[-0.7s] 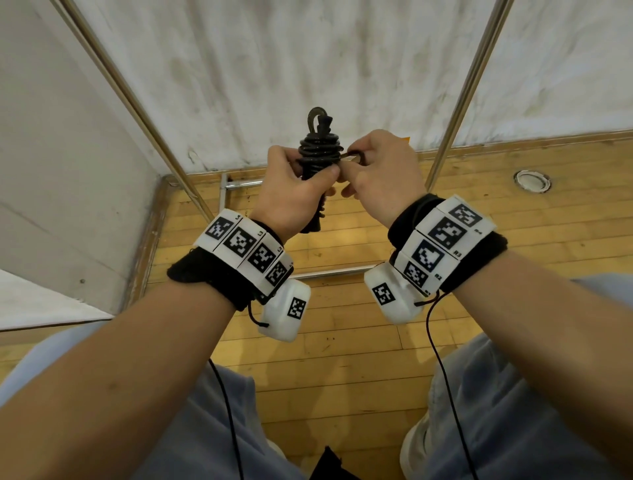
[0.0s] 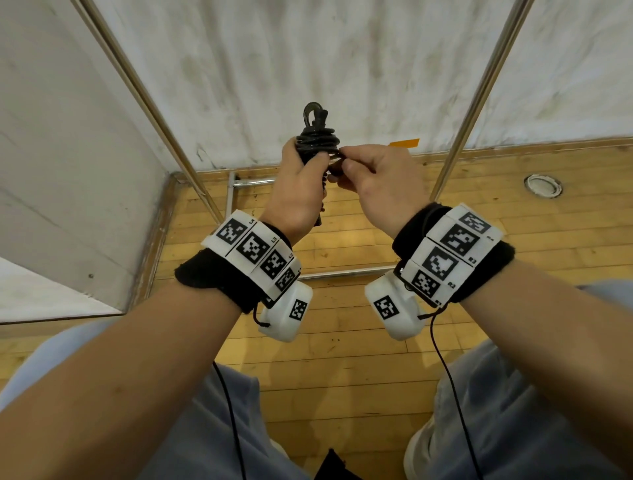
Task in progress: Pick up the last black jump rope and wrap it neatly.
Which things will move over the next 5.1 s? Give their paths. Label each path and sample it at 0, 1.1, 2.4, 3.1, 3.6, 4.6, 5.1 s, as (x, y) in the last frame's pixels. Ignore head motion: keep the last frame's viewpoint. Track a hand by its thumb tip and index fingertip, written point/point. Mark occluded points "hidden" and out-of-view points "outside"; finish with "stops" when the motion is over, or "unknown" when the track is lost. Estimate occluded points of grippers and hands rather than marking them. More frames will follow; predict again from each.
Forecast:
wrapped black jump rope: (316, 158) (320, 165) (320, 177) (319, 160) (321, 150) (357, 90) (408, 0)
left hand: (319, 148)/(318, 141) (330, 174)/(320, 152) (321, 135)/(337, 169) (324, 148)/(313, 133) (338, 157)/(316, 111) (387, 62)/(388, 56) outside
right hand: (345, 160)/(329, 160) (336, 152)/(333, 167) (329, 177)/(330, 167) (333, 160)/(328, 168) (336, 155)/(334, 166) (438, 29)/(420, 44) outside

